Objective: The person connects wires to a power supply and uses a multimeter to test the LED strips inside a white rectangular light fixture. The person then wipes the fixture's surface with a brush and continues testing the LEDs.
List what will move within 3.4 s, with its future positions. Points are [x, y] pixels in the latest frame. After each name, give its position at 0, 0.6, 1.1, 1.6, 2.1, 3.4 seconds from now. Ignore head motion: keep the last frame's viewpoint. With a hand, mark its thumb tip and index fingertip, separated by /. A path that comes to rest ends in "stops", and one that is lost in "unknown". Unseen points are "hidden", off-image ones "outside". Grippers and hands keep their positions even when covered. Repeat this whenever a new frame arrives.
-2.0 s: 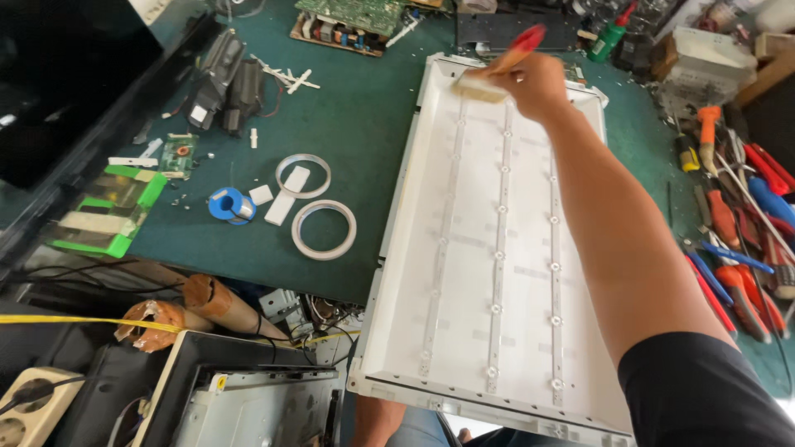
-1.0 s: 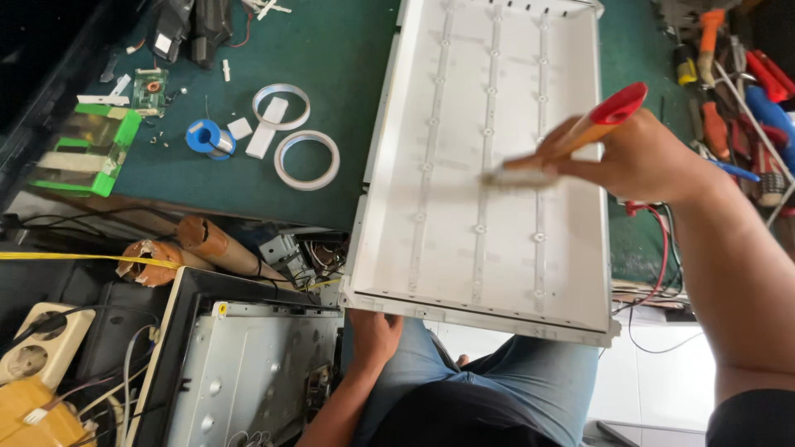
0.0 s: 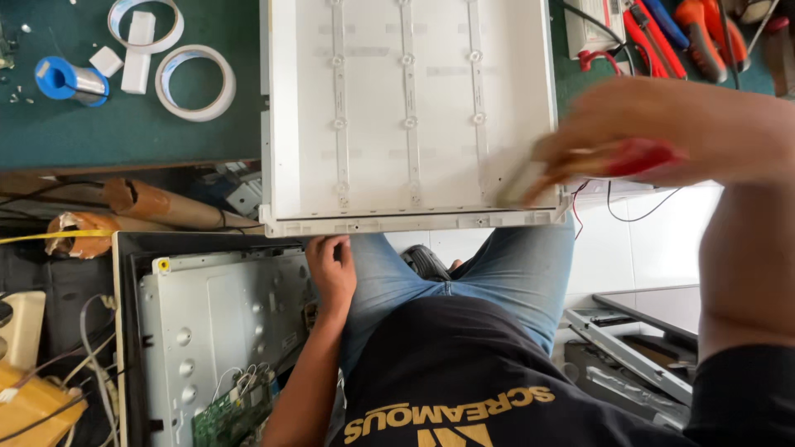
paintbrush with red-tipped wooden handle: [569, 169] outside outside hidden hidden hidden
small white LED tester box: [594, 25] [594, 25] [594, 25] [594, 25] [594, 25] [620, 56]
left hand: [348, 247]/[347, 245] [363, 240]/[366, 245] [353, 248]/[350, 245] [377, 249]/[376, 246] [422, 248]/[422, 242] [427, 256]/[428, 249]
right hand: [630, 177]/[538, 161] outside outside outside [667, 3]/[667, 15] [618, 130]/[640, 105]

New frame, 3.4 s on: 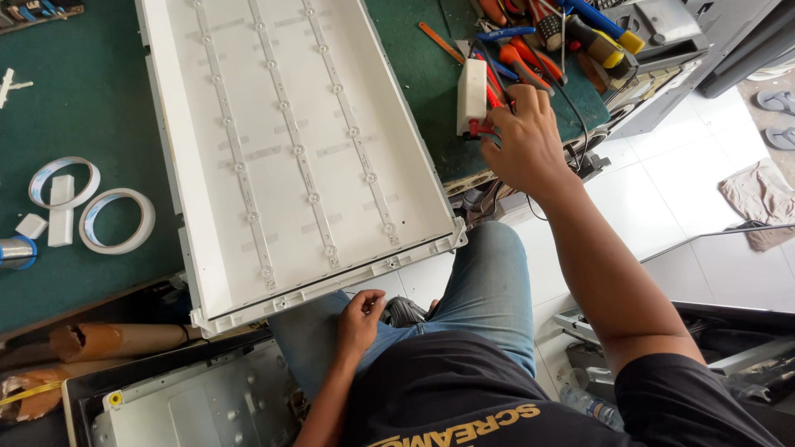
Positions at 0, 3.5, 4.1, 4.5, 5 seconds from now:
small white LED tester box: [472, 97] hidden [441, 104] stops
red test probe with red lead: hidden [358, 314] [377, 321] [396, 306] [438, 293]
black test probe with black lead: hidden [358, 325] [375, 337] [393, 316] [444, 296]
black power plug with cord: hidden hidden [498, 93] [543, 239] [530, 270]
left hand: [385, 306]/[384, 299] [370, 316]/[379, 308] [393, 325]/[397, 323] [413, 312]/[419, 325] [457, 297]/[448, 303]

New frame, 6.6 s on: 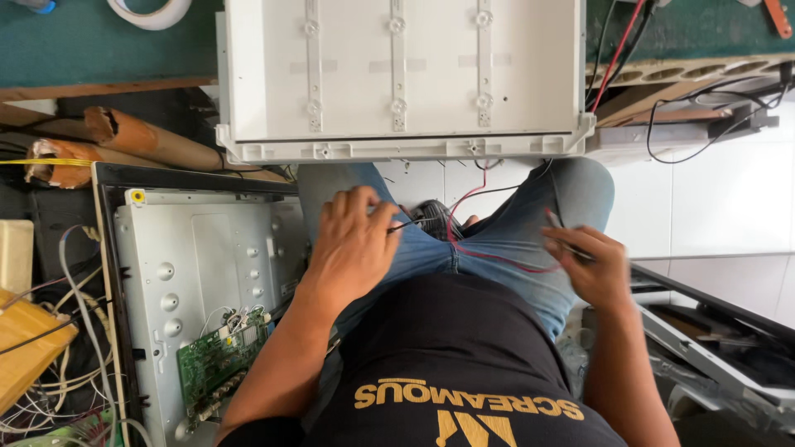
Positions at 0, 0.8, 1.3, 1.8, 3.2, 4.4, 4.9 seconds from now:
red test probe with red lead: [554, 230] [475, 246] [375, 238] [382, 253] [397, 241] [724, 267] [677, 164]
black test probe with black lead: [379, 221] [424, 231] [382, 220] [402, 223] [418, 226] [409, 224] [376, 159]
black power plug with cord: [579, 252] [528, 320] [660, 223] [723, 95] hidden [702, 70] [702, 70]
left hand: [404, 236]/[395, 225] [423, 308]/[467, 264] [376, 247]/[394, 259] [385, 268]/[398, 279] [402, 263]/[413, 276] [421, 263]/[438, 263] [386, 192]/[404, 165]
right hand: [546, 249]/[546, 239] [498, 305]/[472, 290] [604, 216]/[621, 192] [704, 116]/[701, 127] [748, 109]/[723, 133] [689, 303]/[735, 293] [672, 180]/[685, 153]

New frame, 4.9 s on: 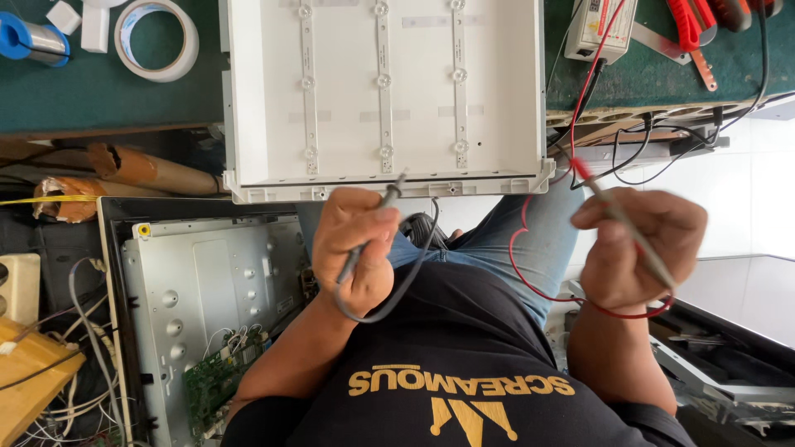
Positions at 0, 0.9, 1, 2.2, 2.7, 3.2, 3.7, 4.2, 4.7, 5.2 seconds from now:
red test probe with red lead: [619, 217] [414, 196] [411, 198] [397, 237] [397, 175] [413, 179] [415, 180] stops
black test probe with black lead: [373, 223] [464, 218] [463, 217] [674, 229] [530, 178] [513, 172] stops
left hand: [382, 250]/[396, 228] [469, 259]/[480, 239] [466, 258]/[479, 234] [376, 280]/[415, 244] [417, 180]/[417, 168] [431, 178]/[429, 177] stops
right hand: [614, 231]/[625, 208] [462, 259]/[456, 255] [474, 259]/[470, 252] [690, 229]/[669, 223] [530, 184]/[526, 172] [507, 177]/[508, 173] [502, 174]/[503, 172] [501, 179]/[502, 173] stops

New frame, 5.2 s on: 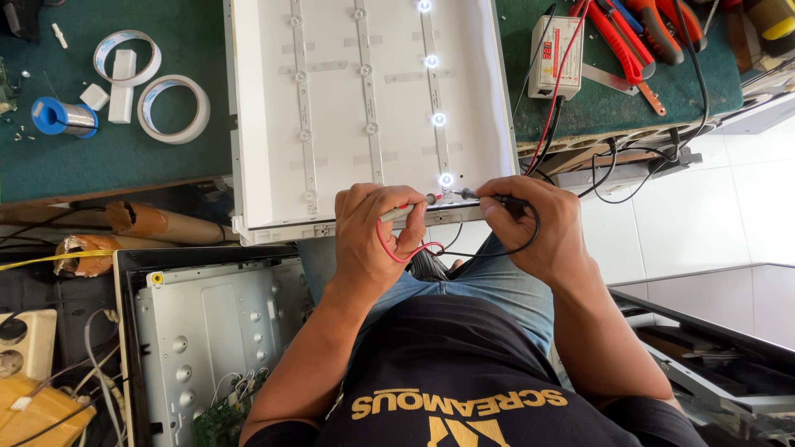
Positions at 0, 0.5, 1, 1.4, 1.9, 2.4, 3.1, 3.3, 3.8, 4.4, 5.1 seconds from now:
red test probe with red lead: [407, 209] [407, 208] [407, 208] [396, 210] [323, 219] stops
black test probe with black lead: [489, 197] [492, 198] [491, 198] [494, 199] [430, 210] [410, 209] stops
left hand: [420, 210]/[419, 209] [421, 208]/[420, 207] [421, 210]/[420, 208] [405, 209]/[407, 208] [337, 215]/[338, 216] stops
right hand: [485, 206]/[483, 203] [486, 205]/[482, 200] [487, 208]/[483, 202] [489, 204]/[484, 199] [429, 216]/[424, 211] [409, 210]/[402, 211] stops

